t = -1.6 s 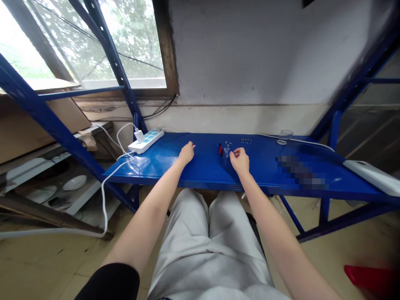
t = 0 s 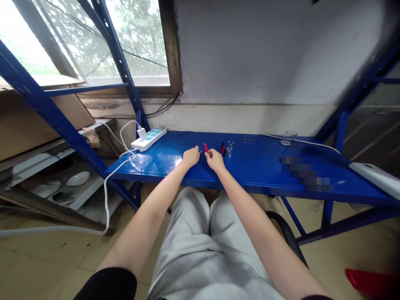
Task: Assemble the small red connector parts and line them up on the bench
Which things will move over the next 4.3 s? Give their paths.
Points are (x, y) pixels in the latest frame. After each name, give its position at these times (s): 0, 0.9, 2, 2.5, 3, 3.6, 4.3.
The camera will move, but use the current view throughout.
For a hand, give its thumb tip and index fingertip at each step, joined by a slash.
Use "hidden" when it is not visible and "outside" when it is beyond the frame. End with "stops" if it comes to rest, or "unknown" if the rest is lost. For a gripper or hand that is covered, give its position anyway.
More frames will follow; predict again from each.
red connector sleeve: (206, 148) (206, 146) (202, 145) (204, 142) (223, 152) (224, 155) hidden
clear connector insert: hidden hidden (208, 148) (210, 148) (231, 156) (230, 156) hidden
left hand: (200, 152)/(198, 151) (198, 139)/(199, 141) (201, 142)/(199, 144) (208, 143)/(206, 143) (226, 155)/(224, 155) (227, 158)/(223, 158) (208, 154)/(205, 154)
right hand: (207, 153)/(206, 154) (206, 152)/(206, 152) (209, 148)/(210, 149) (211, 152)/(211, 153) (232, 158)/(233, 159) (230, 158)/(232, 160) (215, 149)/(216, 152)

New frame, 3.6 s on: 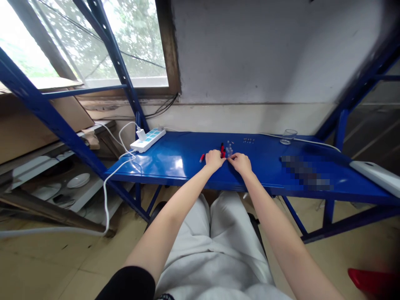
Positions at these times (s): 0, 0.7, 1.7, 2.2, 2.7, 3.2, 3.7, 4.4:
red connector sleeve: (202, 157) hidden (196, 152) (195, 148) (191, 145) (219, 154) (222, 158) (223, 161)
clear connector insert: hidden hidden hidden (201, 155) (202, 149) (227, 160) stops
left hand: (226, 158)/(222, 159) (207, 154)/(204, 155) (194, 147)/(193, 150) (199, 149)/(197, 147) (194, 146)/(190, 144) (222, 157)/(220, 155) (225, 161)/(225, 159) (223, 162)/(226, 155)
right hand: (229, 159)/(231, 160) (214, 150)/(215, 152) (199, 154)/(200, 156) (202, 155)/(202, 157) (203, 154)/(203, 155) (227, 161)/(228, 163) (231, 162)/(232, 163) (231, 162)/(233, 163)

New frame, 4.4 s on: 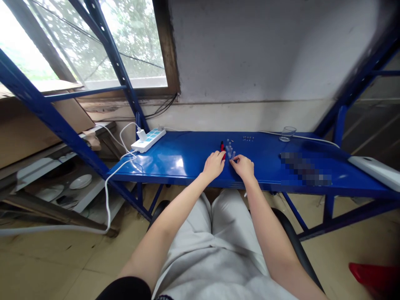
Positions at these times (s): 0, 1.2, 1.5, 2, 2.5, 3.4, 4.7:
red connector sleeve: (224, 158) (189, 145) (192, 147) (194, 147) (195, 146) (198, 148) (192, 150)
clear connector insert: (231, 159) (204, 140) (198, 149) (199, 150) (199, 150) hidden hidden
left hand: (224, 160)/(226, 153) (186, 146)/(185, 146) (188, 148)/(188, 147) (190, 149)/(190, 148) (194, 149)/(194, 142) (195, 148)/(194, 148) (195, 152)/(193, 154)
right hand: (232, 160)/(233, 161) (202, 143)/(202, 143) (200, 152)/(200, 151) (202, 153)/(203, 152) (202, 153)/(202, 152) (198, 152)/(199, 152) (204, 151)/(202, 150)

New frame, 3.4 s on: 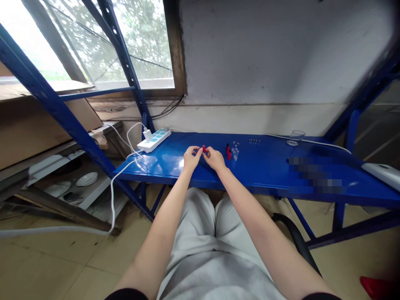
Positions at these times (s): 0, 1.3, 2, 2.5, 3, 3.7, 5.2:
left hand: (201, 149)/(200, 149) (200, 154)/(198, 156) (201, 152)/(199, 152) (202, 153)/(199, 152) (210, 151)/(209, 150) (227, 159)/(232, 151) (223, 152)/(224, 152)
right hand: (204, 154)/(205, 153) (209, 153)/(207, 151) (210, 153)/(207, 152) (210, 153)/(207, 152) (228, 138)/(225, 141) (242, 159)/(240, 160) (233, 159)/(235, 162)

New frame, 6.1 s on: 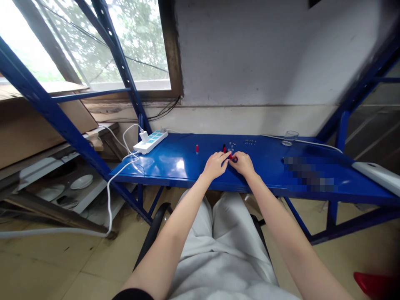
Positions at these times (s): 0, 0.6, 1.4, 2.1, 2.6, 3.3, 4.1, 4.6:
red connector sleeve: (231, 157) (228, 159) (197, 150) stops
left hand: (228, 160)/(232, 152) (226, 159)/(227, 158) (202, 143)/(203, 145) (199, 144)/(201, 146) (199, 144)/(201, 146) (200, 146)/(201, 146) (224, 157)/(229, 150) (223, 154)/(224, 154)

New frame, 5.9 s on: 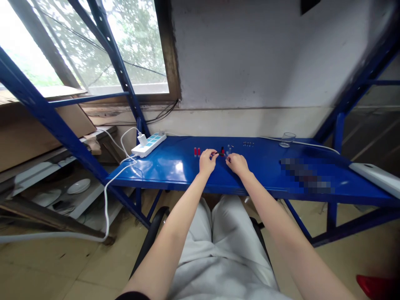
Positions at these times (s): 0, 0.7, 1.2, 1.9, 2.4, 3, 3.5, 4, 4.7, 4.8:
black connector sleeve: (217, 153) (222, 154) (225, 156) (223, 157) (222, 158) (222, 159) (223, 159) (210, 145) (202, 151) (203, 151)
clear connector insert: (226, 157) (226, 158) (228, 158) hidden hidden hidden hidden (210, 149) (202, 155) (203, 155)
left hand: (217, 154)/(217, 153) (220, 155)/(223, 148) (222, 158)/(226, 150) (219, 155)/(220, 155) (219, 156)/(219, 156) (219, 158)/(220, 157) (219, 158)/(220, 157) (211, 141)/(210, 142) (202, 149)/(204, 150) (201, 149)/(204, 150)
right hand: (228, 160)/(228, 162) (227, 160)/(228, 163) (227, 158)/(229, 161) (226, 159)/(227, 161) (225, 160)/(227, 162) (224, 160)/(226, 162) (224, 161)/(226, 163) (220, 160)/(220, 159) stops

